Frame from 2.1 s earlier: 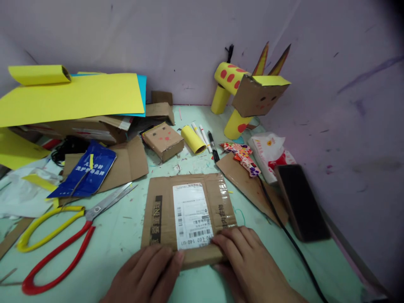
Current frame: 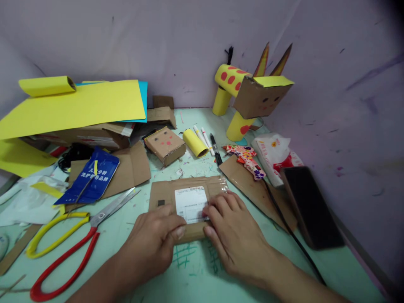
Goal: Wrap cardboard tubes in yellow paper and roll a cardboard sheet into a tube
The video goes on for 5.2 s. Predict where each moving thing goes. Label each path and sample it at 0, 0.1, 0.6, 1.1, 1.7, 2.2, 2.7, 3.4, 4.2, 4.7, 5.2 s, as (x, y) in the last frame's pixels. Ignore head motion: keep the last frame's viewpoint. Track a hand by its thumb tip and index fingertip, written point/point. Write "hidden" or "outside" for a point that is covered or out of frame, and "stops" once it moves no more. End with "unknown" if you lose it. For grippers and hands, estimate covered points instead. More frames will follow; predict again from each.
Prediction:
brown cardboard sheet with white shipping label: (190, 210) (189, 209) (190, 207) (192, 227) (185, 219) (182, 216) (186, 205) (192, 203) (189, 180) (147, 162) (184, 209)
left hand: (180, 226)/(186, 233) (178, 220)/(184, 224) (173, 198)/(177, 197) (173, 255)/(181, 245) (177, 232)/(184, 236) (169, 201)/(173, 188) (168, 182)/(162, 185) (186, 208)/(188, 203) (179, 194)/(179, 178) (137, 193)/(128, 165) (163, 227)/(171, 200)
right hand: (205, 224)/(201, 213) (203, 213)/(199, 194) (197, 209)/(197, 194) (199, 253)/(194, 234) (198, 230)/(193, 230) (190, 191)/(193, 190) (191, 168)/(198, 175) (200, 183)/(203, 189) (272, 285)/(281, 245) (194, 199)/(215, 179) (239, 253)/(227, 249)

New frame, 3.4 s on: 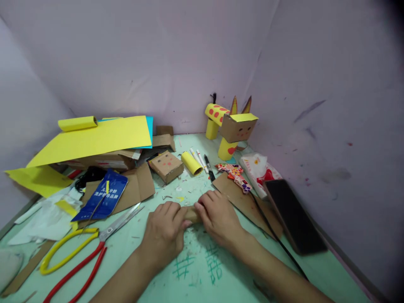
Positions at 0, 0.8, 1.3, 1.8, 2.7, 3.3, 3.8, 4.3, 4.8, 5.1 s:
brown cardboard sheet with white shipping label: (191, 215) (188, 195) (156, 178) (183, 219) (171, 216) (179, 238) (185, 244) (187, 257) stops
left hand: (185, 219)/(187, 216) (179, 207)/(179, 193) (149, 200)/(143, 180) (166, 235)/(173, 210) unknown
right hand: (197, 197)/(200, 204) (261, 286)/(264, 247) (192, 212)/(210, 194) (222, 242)/(215, 242) (220, 214)/(229, 219) (212, 229)/(211, 227) outside/(206, 301) outside outside outside

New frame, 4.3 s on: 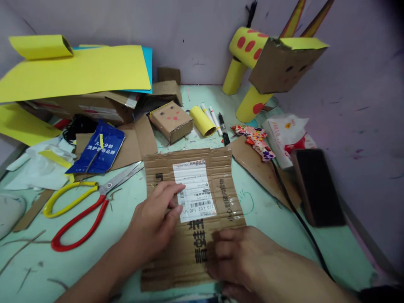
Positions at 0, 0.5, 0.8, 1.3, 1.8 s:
left hand: (177, 205)/(184, 188) (163, 194)/(166, 190) (135, 189)/(138, 185) (114, 184)/(120, 194) (148, 189)/(147, 195)
right hand: (222, 291)/(211, 287) (224, 290)/(209, 282) (225, 285)/(208, 285) (224, 269)/(211, 277) (222, 270)/(210, 275)

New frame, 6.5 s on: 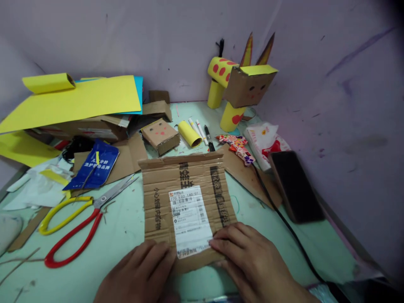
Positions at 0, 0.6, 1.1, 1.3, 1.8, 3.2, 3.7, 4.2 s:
brown cardboard sheet with white shipping label: (188, 210) (186, 201) (184, 200) (184, 198) (183, 199) (190, 196) (201, 183) (190, 194)
right hand: (223, 255)/(208, 248) (216, 235)/(208, 225) (209, 242)/(189, 230) (207, 230)/(188, 223) (204, 232)/(188, 223) (230, 230)/(226, 199) (228, 214)/(229, 183) (195, 226)/(191, 193)

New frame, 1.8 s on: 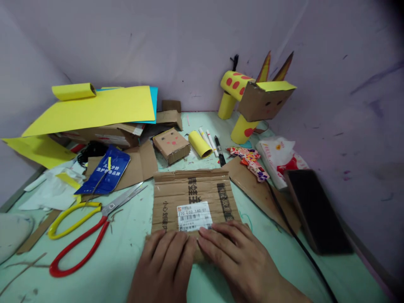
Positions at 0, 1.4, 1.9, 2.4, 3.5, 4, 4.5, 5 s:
brown cardboard sheet with white shipping label: (193, 215) (201, 213) (212, 199) (201, 211) (192, 232) (201, 250) (201, 250) (200, 243)
right hand: (217, 257)/(198, 243) (244, 255)/(239, 219) (241, 237)/(242, 200) (207, 249)/(203, 209) (242, 232)/(229, 210) outside/(243, 255) (244, 273)/(228, 267) (258, 294)/(243, 284)

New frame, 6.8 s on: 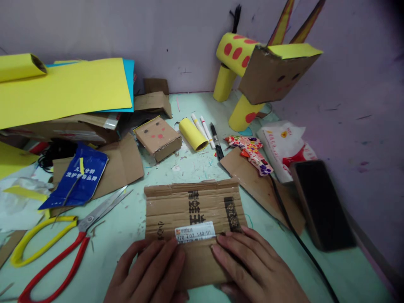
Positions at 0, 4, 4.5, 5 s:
brown cardboard sheet with white shipping label: (194, 236) hidden (197, 237) (194, 250)

